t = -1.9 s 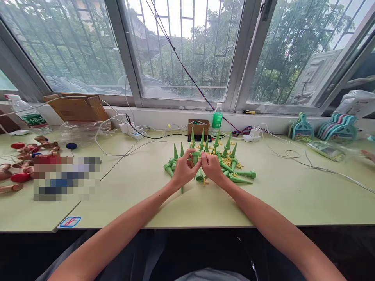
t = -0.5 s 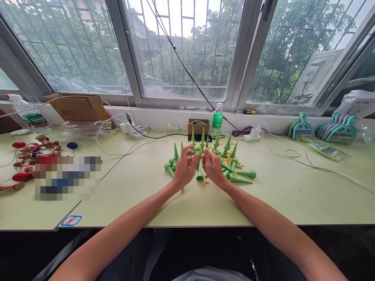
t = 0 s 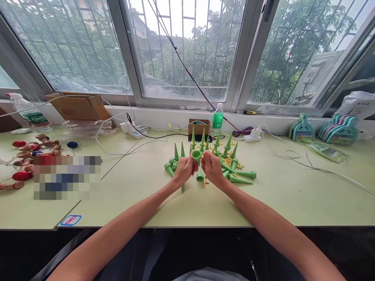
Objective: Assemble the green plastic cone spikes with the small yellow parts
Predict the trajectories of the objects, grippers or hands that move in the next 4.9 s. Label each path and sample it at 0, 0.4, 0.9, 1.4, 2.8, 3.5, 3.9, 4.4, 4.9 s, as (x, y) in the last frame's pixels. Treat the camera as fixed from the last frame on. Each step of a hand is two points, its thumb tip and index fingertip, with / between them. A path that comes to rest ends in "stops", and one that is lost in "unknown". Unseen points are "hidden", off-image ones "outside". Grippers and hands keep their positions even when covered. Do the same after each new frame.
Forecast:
left hand: (195, 152)/(196, 172) (195, 153)/(199, 168) (197, 153)/(195, 164) (200, 154)/(197, 159) (194, 151)/(194, 158) (196, 152)/(199, 165) (198, 152)/(200, 163) (197, 153)/(201, 163) (197, 153)/(197, 162)

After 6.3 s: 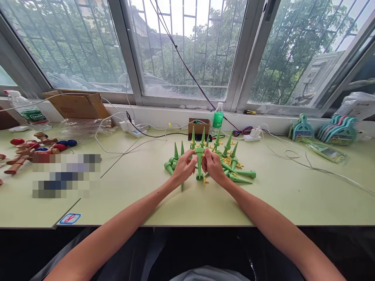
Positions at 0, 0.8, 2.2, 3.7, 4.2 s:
left hand: (198, 156)/(199, 159) (199, 158)/(201, 158) (198, 160)/(205, 151) (200, 153)/(197, 161) (201, 155)/(201, 158)

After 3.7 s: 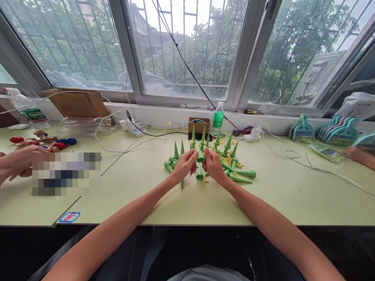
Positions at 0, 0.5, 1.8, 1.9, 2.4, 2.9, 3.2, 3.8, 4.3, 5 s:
left hand: (200, 152)/(197, 160) (201, 154)/(201, 157) (203, 155)/(204, 151) stops

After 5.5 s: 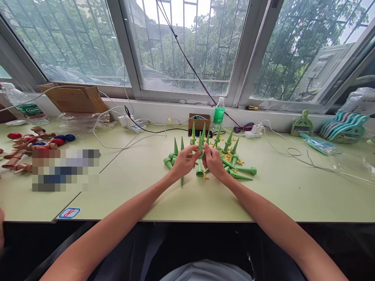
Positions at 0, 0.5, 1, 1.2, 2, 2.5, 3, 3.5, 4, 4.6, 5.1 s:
right hand: (205, 144)/(201, 155) (205, 144)/(203, 156) (205, 144)/(202, 156) (205, 144)/(202, 156) (205, 145)/(202, 157) (204, 144)/(204, 158) (205, 144)/(207, 161) (204, 144)/(206, 160) stops

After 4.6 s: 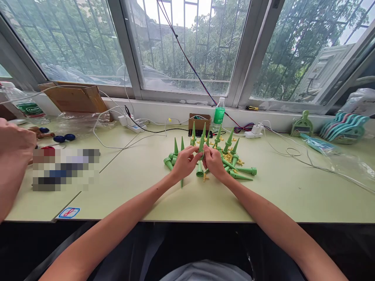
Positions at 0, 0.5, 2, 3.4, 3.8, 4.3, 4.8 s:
green plastic cone spike: (201, 147) (201, 147) (200, 147) (202, 149) (201, 153) stops

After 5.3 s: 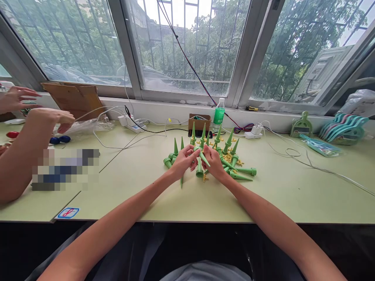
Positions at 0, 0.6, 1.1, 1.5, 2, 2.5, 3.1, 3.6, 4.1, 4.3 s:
green plastic cone spike: (203, 157) (202, 157) (202, 157) (201, 156) (200, 154) (199, 152) (200, 152) (200, 152) (200, 150) (202, 147)
left hand: (202, 151)/(197, 154) (203, 153)/(198, 154) (203, 153)/(198, 154) (204, 155)/(199, 153) (203, 157)/(201, 156) (201, 154)/(200, 152) (201, 156)/(202, 156) (201, 155)/(202, 153) (202, 157)/(202, 149) (203, 155)/(199, 146)

